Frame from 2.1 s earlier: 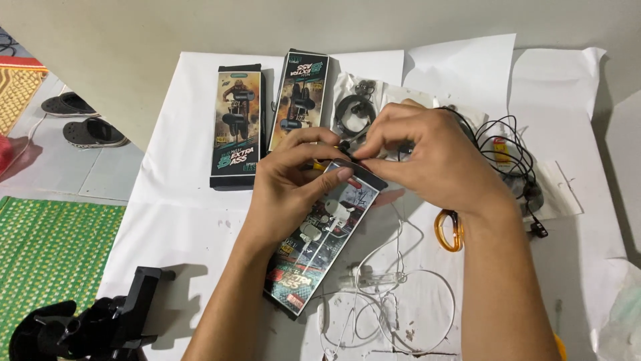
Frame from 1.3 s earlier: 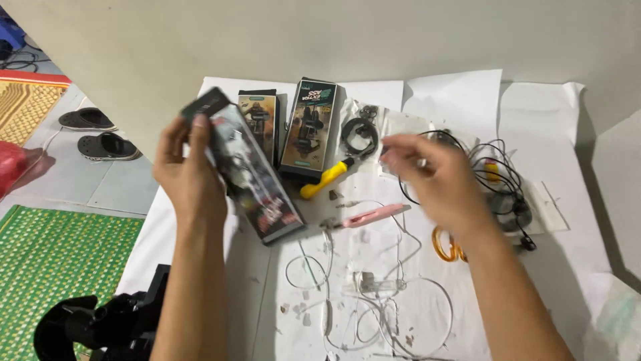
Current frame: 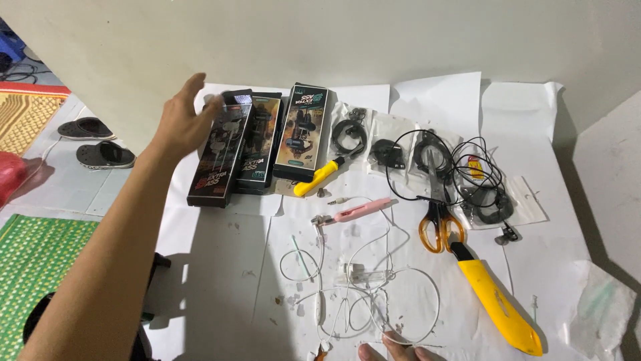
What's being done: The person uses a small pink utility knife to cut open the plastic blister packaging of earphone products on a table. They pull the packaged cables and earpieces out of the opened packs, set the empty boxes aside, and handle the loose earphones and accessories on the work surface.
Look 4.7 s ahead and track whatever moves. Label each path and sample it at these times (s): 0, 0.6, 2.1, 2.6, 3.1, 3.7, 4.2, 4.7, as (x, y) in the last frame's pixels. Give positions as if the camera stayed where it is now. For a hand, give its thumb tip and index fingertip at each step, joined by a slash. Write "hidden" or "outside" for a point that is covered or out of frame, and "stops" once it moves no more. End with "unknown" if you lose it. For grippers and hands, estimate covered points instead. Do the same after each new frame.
black earphone box with white and red artwork: (220, 148) (210, 124) hidden hidden hidden hidden hidden (193, 148)
left hand: (223, 101)/(203, 80) (228, 128)/(186, 99) outside outside outside outside outside outside
right hand: (372, 354)/(364, 343) outside unknown

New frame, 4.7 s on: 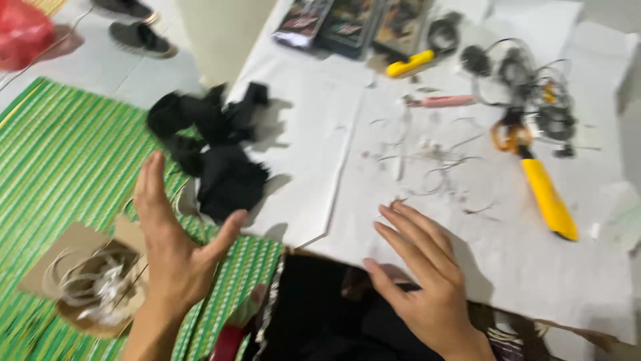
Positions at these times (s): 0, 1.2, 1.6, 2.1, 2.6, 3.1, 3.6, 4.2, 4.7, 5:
black strap harness with phone mount: (212, 145) (309, 105) (304, 107) (307, 114) stops
large yellow utility knife: (547, 196) (542, 192) (540, 207) (533, 207) stops
small pink utility knife: (443, 101) (443, 101) (443, 101) (443, 101) (443, 101) (443, 101) (420, 103) (434, 86) (476, 93) (470, 93)
white wired earphones: (426, 165) (426, 165) (426, 165) (426, 165) (426, 165) (411, 173) (407, 179) (411, 178) (419, 180) (417, 176)
left hand: (241, 216)/(159, 156) (319, 152)/(298, 110) (322, 162)/(295, 101) (387, 196)/(386, 132) (429, 195)/(421, 152) (401, 126)/(394, 115) (396, 122)/(387, 109) (402, 112)/(393, 104) (447, 90)/(450, 78) (443, 87)/(446, 82)
right hand: (368, 263)/(374, 225) (524, 203)/(545, 185) (528, 219)/(547, 200) (597, 251)/(618, 239) (545, 236)/(556, 220) (513, 172)/(518, 149) (423, 109)/(419, 102) (412, 83)/(418, 82) (445, 83)/(450, 86) (446, 80)/(446, 89)

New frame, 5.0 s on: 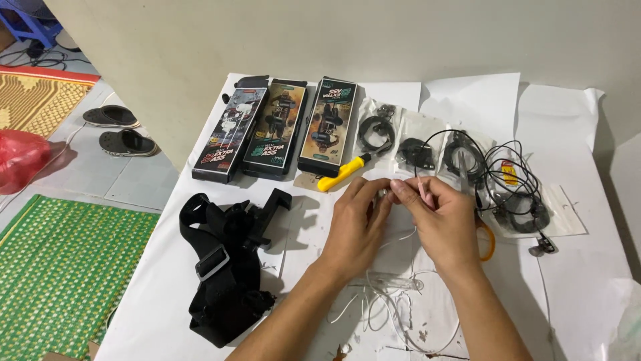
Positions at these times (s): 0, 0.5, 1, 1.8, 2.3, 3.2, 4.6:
small pink utility knife: (425, 194) (414, 199) (413, 208) (403, 187) (402, 189) (404, 189) (413, 190)
left hand: (388, 198)/(394, 186) (382, 194)/(388, 188) (385, 196)/(390, 193) (376, 182)/(374, 185) (375, 183)/(376, 184) (378, 183)/(377, 184) (383, 187)/(384, 183)
right hand: (394, 183)/(398, 190) (393, 191)/(394, 196) (395, 202)/(393, 196) (381, 185)/(386, 187) (380, 188)/(384, 187) (385, 186)/(387, 188) (390, 184)/(391, 181)

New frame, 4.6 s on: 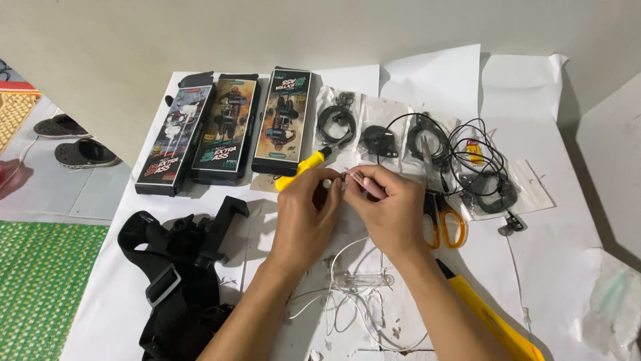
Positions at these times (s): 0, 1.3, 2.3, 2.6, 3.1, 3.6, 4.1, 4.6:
small pink utility knife: (371, 187) (343, 172) (354, 191) (350, 192) (353, 190) (349, 192) (357, 189) (346, 172)
white wired earphones: (346, 283) (336, 283) (341, 284) (337, 283) (334, 283) (333, 284) (335, 283) (336, 279)
left hand: (338, 187)/(340, 182) (332, 175)/(329, 166) (333, 179)/(336, 168) (325, 173)/(327, 162) (324, 173)/(332, 162) (327, 173)/(334, 164) (326, 173)/(331, 161) (337, 176)/(337, 165)
right hand: (346, 182)/(347, 180) (341, 178)/(332, 157) (358, 167)/(344, 156) (355, 171)/(340, 159) (360, 166)/(343, 155) (355, 168)/(342, 153) (366, 164)/(348, 154) (348, 170)/(336, 167)

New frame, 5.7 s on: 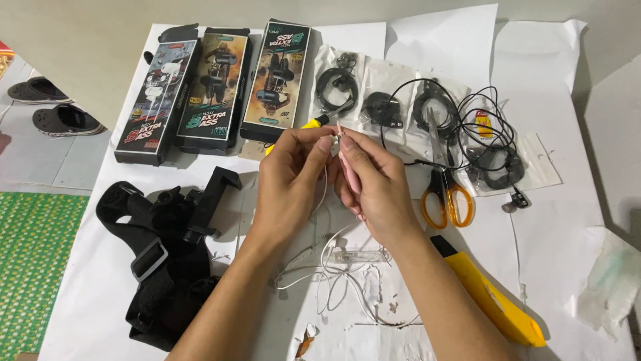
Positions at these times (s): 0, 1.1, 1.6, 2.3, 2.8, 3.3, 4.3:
black strap harness with phone mount: (165, 257) (165, 257) (165, 257) (165, 257) (180, 234) outside hidden
left hand: (328, 145)/(332, 135) (332, 147)/(334, 135) (322, 140)/(325, 130) (325, 148)/(320, 122) (227, 240)/(167, 177) outside outside
right hand: (345, 141)/(332, 129) (344, 139)/(330, 130) (342, 141)/(327, 134) (344, 138)/(332, 142) stops

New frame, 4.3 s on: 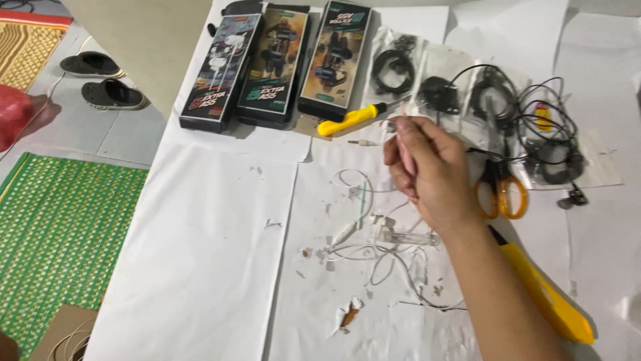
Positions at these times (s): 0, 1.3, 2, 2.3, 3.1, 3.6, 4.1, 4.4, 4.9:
small pink utility knife: (406, 153) (414, 140) (418, 139) (424, 137) (424, 147) (426, 145) (427, 139) stops
white wired earphones: (381, 241) (390, 222) stops
left hand: (47, 230)/(33, 221) (401, 112)/(399, 104) (389, 107)/(398, 117) (389, 107)/(399, 117) (398, 111)/(399, 106) (409, 113)/(414, 113) (395, 113)/(395, 103) (409, 119)/(401, 103) (412, 122)/(408, 106)
right hand: (406, 122)/(393, 124) (416, 113)/(409, 90) (416, 114)/(408, 87) (431, 109)/(409, 95) (430, 108)/(405, 96) (434, 107)/(410, 92) stops

